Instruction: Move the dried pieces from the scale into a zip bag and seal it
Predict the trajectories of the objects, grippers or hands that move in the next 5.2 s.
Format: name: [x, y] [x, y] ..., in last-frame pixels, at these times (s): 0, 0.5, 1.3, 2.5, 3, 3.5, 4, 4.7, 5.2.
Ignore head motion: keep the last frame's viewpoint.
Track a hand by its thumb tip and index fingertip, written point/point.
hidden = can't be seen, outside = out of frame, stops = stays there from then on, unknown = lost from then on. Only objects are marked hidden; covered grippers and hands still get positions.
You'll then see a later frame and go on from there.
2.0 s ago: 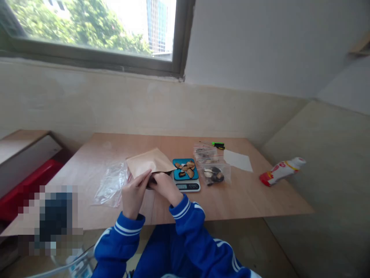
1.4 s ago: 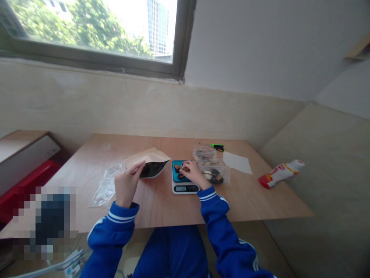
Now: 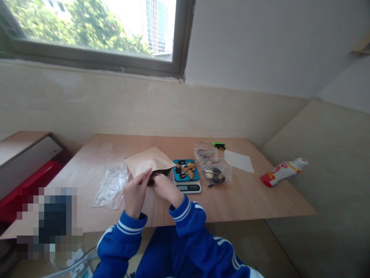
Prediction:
clear zip bag with red seal: [112, 185] [112, 185] [112, 185] [112, 185] [115, 182] [115, 184] [159, 170] [172, 168] [175, 165]
left hand: [149, 175]/[150, 170] [148, 182]/[149, 174] [142, 172]/[143, 167] [124, 180]/[107, 178] [126, 186]/[122, 183] [128, 179]/[125, 181] [152, 184]/[150, 187] [161, 178]/[164, 180] [163, 174]/[162, 181]

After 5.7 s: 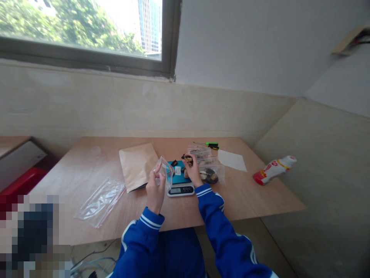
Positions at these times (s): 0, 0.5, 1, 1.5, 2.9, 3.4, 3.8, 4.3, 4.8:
clear zip bag with red seal: [164, 174] [163, 174] [156, 173] [161, 175] [159, 176] [160, 177] [162, 182] [166, 191] [168, 193]
bunch of brown dried pieces: [187, 161] [172, 170] [153, 178] [158, 180] [157, 181] [159, 181] [162, 185] [165, 198] [166, 202]
left hand: [162, 175]/[163, 176] [163, 176]/[162, 169] [150, 176]/[151, 179] [154, 177]/[155, 177] [148, 178]/[151, 179] [149, 177]/[151, 179] [148, 177]/[149, 182] [145, 187]/[156, 184] [145, 185]/[148, 186]
right hand: [184, 160]/[185, 156] [165, 173]/[165, 168] [175, 178]/[176, 167] [186, 171]/[182, 168] [178, 165]/[174, 162] [168, 171]/[162, 158] [175, 171]/[171, 161] [185, 170]/[182, 175] [193, 175]/[185, 180]

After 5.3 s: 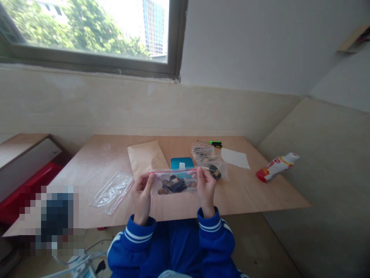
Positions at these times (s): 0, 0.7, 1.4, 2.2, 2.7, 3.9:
left hand: [154, 175]/[155, 176] [154, 172]/[154, 175] [163, 176]/[162, 175] [166, 179]/[166, 178] [167, 179]/[166, 178] [159, 173]/[166, 176]
right hand: [199, 169]/[192, 175] [186, 173]/[186, 176] [178, 177]/[179, 176] [175, 177]/[172, 178] [172, 177]/[167, 179] [197, 172]/[193, 174]

